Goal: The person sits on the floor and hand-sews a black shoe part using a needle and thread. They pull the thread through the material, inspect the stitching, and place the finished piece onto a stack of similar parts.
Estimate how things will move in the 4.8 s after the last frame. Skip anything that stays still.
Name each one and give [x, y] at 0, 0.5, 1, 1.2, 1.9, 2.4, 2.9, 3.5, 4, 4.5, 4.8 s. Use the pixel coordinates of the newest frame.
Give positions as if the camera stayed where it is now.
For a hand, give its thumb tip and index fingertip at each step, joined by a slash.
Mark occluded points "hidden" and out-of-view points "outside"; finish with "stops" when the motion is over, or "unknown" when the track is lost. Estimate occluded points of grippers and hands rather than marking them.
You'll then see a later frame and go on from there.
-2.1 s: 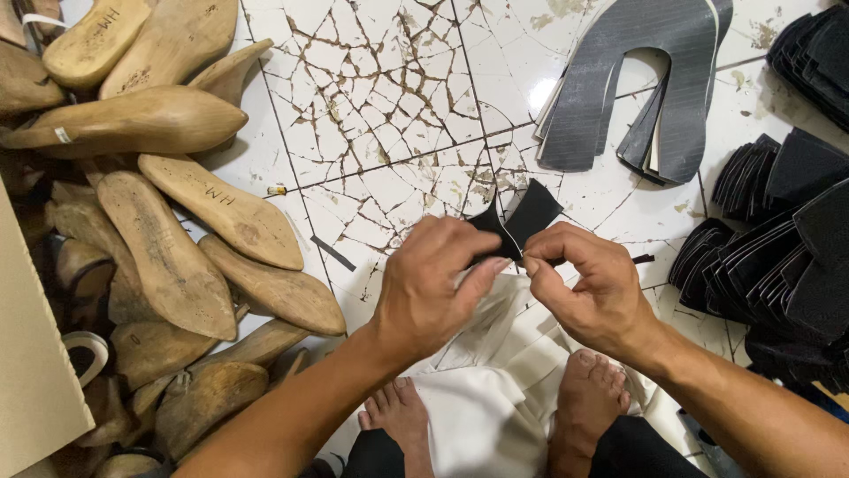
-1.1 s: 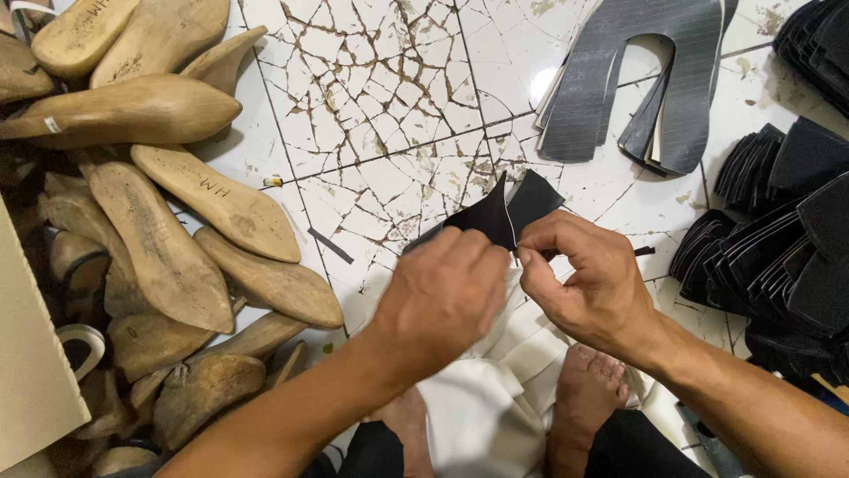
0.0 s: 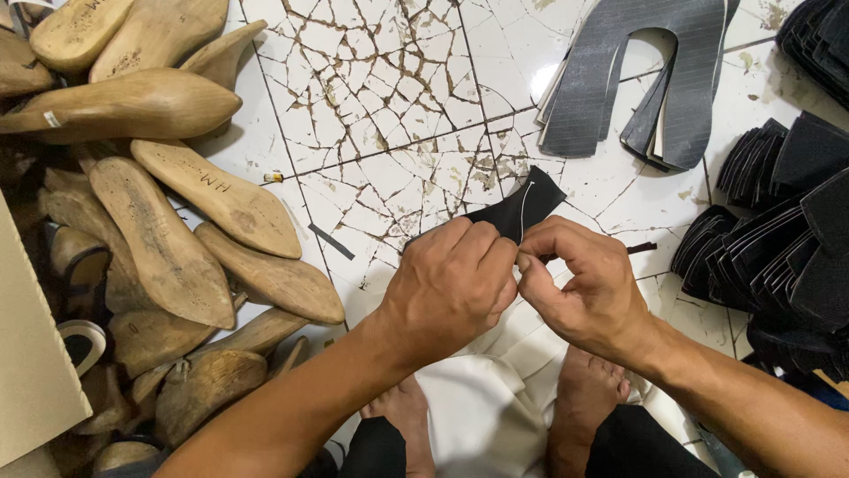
left hand: [506, 271]/[493, 271] [503, 266]/[498, 258] [503, 261]/[496, 257] [507, 258]/[500, 254] [505, 252]/[496, 246] [502, 261]/[487, 264] [502, 264]/[494, 258] [502, 267]/[489, 264] [500, 272]/[491, 267] [504, 270]/[489, 268] [502, 268]/[496, 263]

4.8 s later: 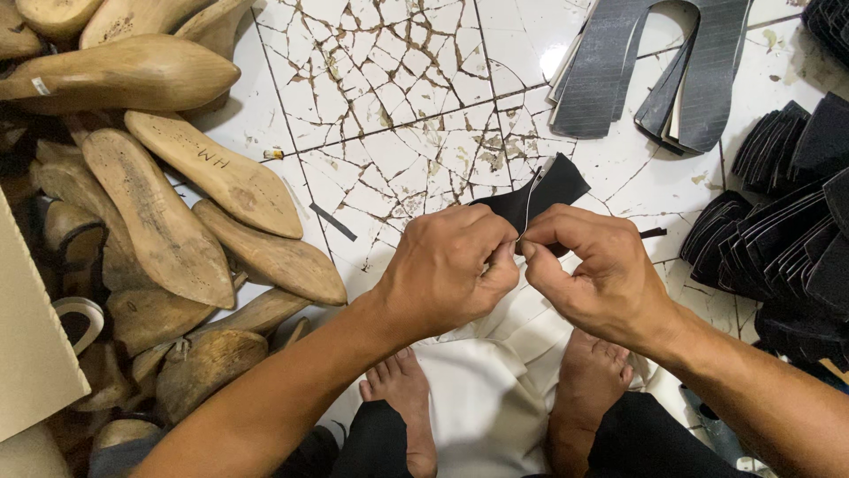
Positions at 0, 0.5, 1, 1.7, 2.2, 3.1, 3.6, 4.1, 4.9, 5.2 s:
black shoe upper with white backing: [533, 198] [532, 194] [532, 195] [537, 197] [527, 189] [504, 219] [506, 208] [501, 208] stops
left hand: [511, 250]/[506, 244] [509, 237]/[496, 239] [508, 240]/[498, 237] [493, 219]/[517, 206] [436, 201]/[418, 187] [461, 225]/[473, 228] [497, 245]/[498, 248] [506, 249]/[502, 250] [479, 246]/[487, 250] [492, 241]/[501, 233]
right hand: [536, 254]/[528, 252] [529, 244]/[524, 234] [530, 247]/[527, 239] [575, 198]/[561, 189] [493, 238]/[494, 200] [534, 222]/[522, 196] [521, 249]/[518, 241] [528, 256]/[521, 248] [528, 251]/[515, 255] [520, 254]/[510, 254]

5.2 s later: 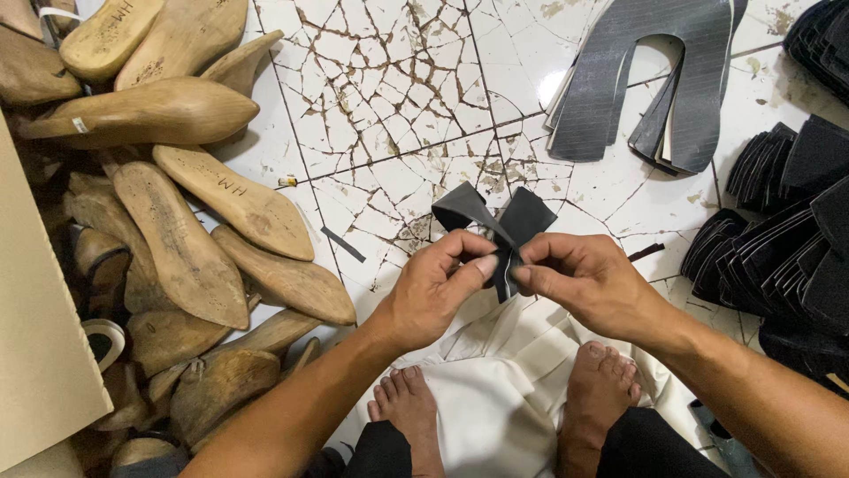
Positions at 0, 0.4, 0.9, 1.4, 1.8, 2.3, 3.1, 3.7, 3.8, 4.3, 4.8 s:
black shoe upper with white backing: [499, 236] [494, 232] [482, 230] [478, 233] [501, 193] [458, 219] [411, 157] [441, 233] [441, 230] [419, 221] [425, 238]
grey U-shaped liner sheet: hidden hidden hidden [522, 258] [584, 200] [518, 216] [673, 124] [555, 222] [606, 213] [552, 195] [556, 191]
left hand: [494, 264]/[503, 256] [500, 272]/[475, 285] [487, 264]/[474, 260] [491, 274]/[487, 269] [412, 239]/[422, 235] [458, 229]/[448, 201] [292, 165]/[279, 147] [366, 241]/[376, 230] [364, 243]/[372, 234] [347, 244]/[356, 241] [378, 263]/[389, 261]
right hand: [523, 276]/[512, 276] [519, 270]/[512, 276] [516, 263]/[515, 235] [528, 234]/[525, 250] [627, 152]/[611, 164] [549, 222]/[541, 226] [827, 47]/[812, 62] [533, 239]/[548, 161] [506, 240]/[519, 182] [508, 204]/[511, 190] [486, 211]/[485, 178]

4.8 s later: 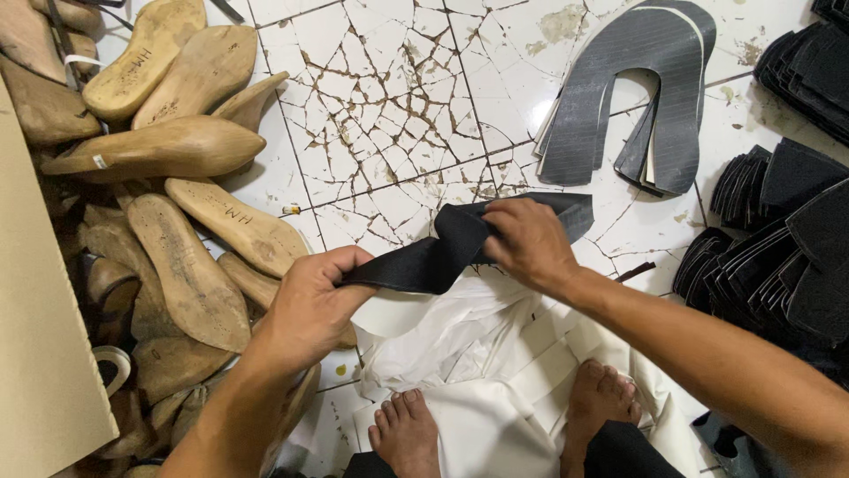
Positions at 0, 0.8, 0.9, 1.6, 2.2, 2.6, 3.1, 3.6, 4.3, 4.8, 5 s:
black shoe upper with white backing: [422, 262] [351, 270] [380, 293] [178, 265] [272, 207] [416, 228] [424, 200] [430, 190] [294, 174] [332, 163] [374, 173]
grey U-shaped liner sheet: [544, 215] [475, 218] [504, 198] [543, 181] [560, 180] [584, 160] [584, 160] [584, 160] [546, 181] [526, 198] [462, 318]
left hand: [377, 287]/[387, 284] [320, 305]/[329, 297] [340, 352]/[341, 340] [412, 383]/[400, 367] [416, 365]/[403, 365] [400, 255]/[396, 222] [378, 240]/[398, 179] [386, 210]/[385, 174] [302, 188]/[318, 179] [329, 189]/[339, 144] [358, 203]/[379, 188]
right hand: [479, 235]/[477, 204] [478, 239]/[479, 174] [448, 249]/[448, 180] [573, 168]/[577, 167] [567, 262]/[500, 225] [440, 246]/[421, 184] [474, 193]/[475, 160] [482, 175]/[469, 159] [542, 251]/[505, 235] [623, 179]/[603, 153] [558, 268]/[524, 252]

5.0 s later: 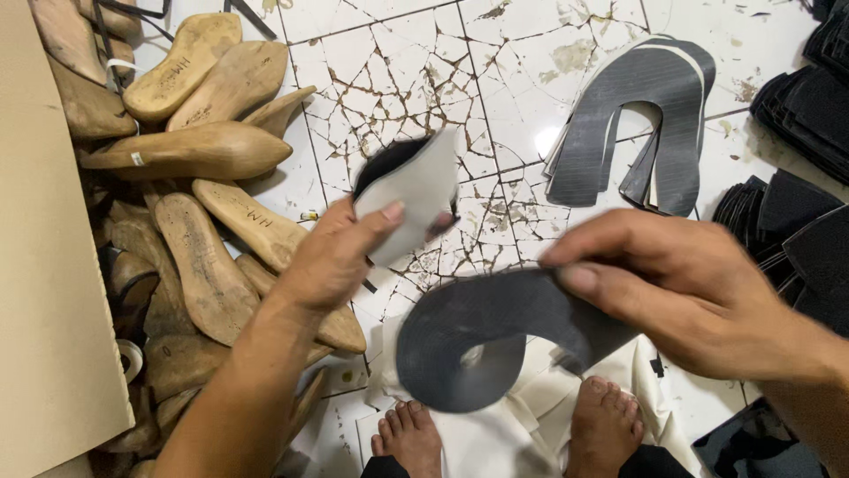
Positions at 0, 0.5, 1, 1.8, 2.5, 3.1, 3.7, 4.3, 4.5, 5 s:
black shoe upper with white backing: [409, 189] [419, 201] [423, 215] [423, 152] [653, 84] hidden hidden hidden hidden hidden
grey U-shaped liner sheet: [497, 319] [480, 223] [468, 242] [474, 202] [691, 96] [650, 95] stops
black U-shaped shoe upper: hidden hidden hidden hidden hidden outside [532, 302] [477, 245] [489, 244] [512, 261]
left hand: [394, 215]/[410, 203] [424, 253]/[467, 215] [436, 255]/[462, 227] [411, 244]/[435, 250] [612, 140]/[610, 112] [488, 247]/[477, 227] [526, 268]/[505, 238] [466, 268]/[476, 257] [475, 253]/[485, 238] [535, 338]/[533, 278]
right hand: [581, 279]/[550, 264] [550, 215]/[535, 201] [522, 285]/[501, 177] [534, 270]/[517, 233] [760, 142]/[765, 123] [773, 267]/[806, 234] [535, 437]/[510, 414] [549, 300]/[583, 231] [542, 289]/[541, 285] [540, 266]/[530, 274]

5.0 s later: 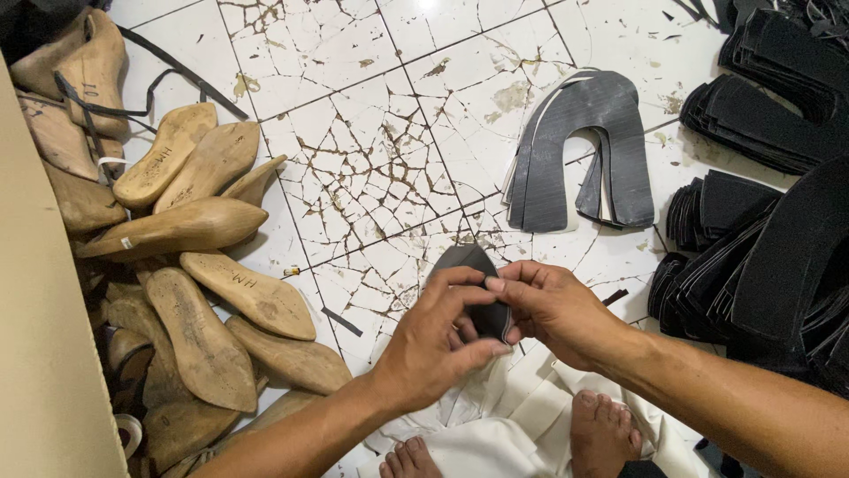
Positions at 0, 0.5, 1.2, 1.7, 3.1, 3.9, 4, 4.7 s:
black U-shaped shoe upper: [471, 281] [473, 335] [468, 346] [467, 344] [451, 286] stops
left hand: [498, 352]/[490, 295] [484, 351]/[489, 298] [482, 352]/[476, 333] [483, 352]/[476, 336] [485, 333]/[486, 337] [487, 341]/[481, 342] [488, 345]/[481, 346] [483, 339]/[476, 341]
right hand: [500, 283]/[494, 291] [503, 325]/[492, 329] [505, 348]/[498, 363] [504, 350]/[501, 363] [507, 335]/[506, 329] [506, 345]/[506, 338] [504, 348]/[506, 343] [503, 337]/[498, 344]

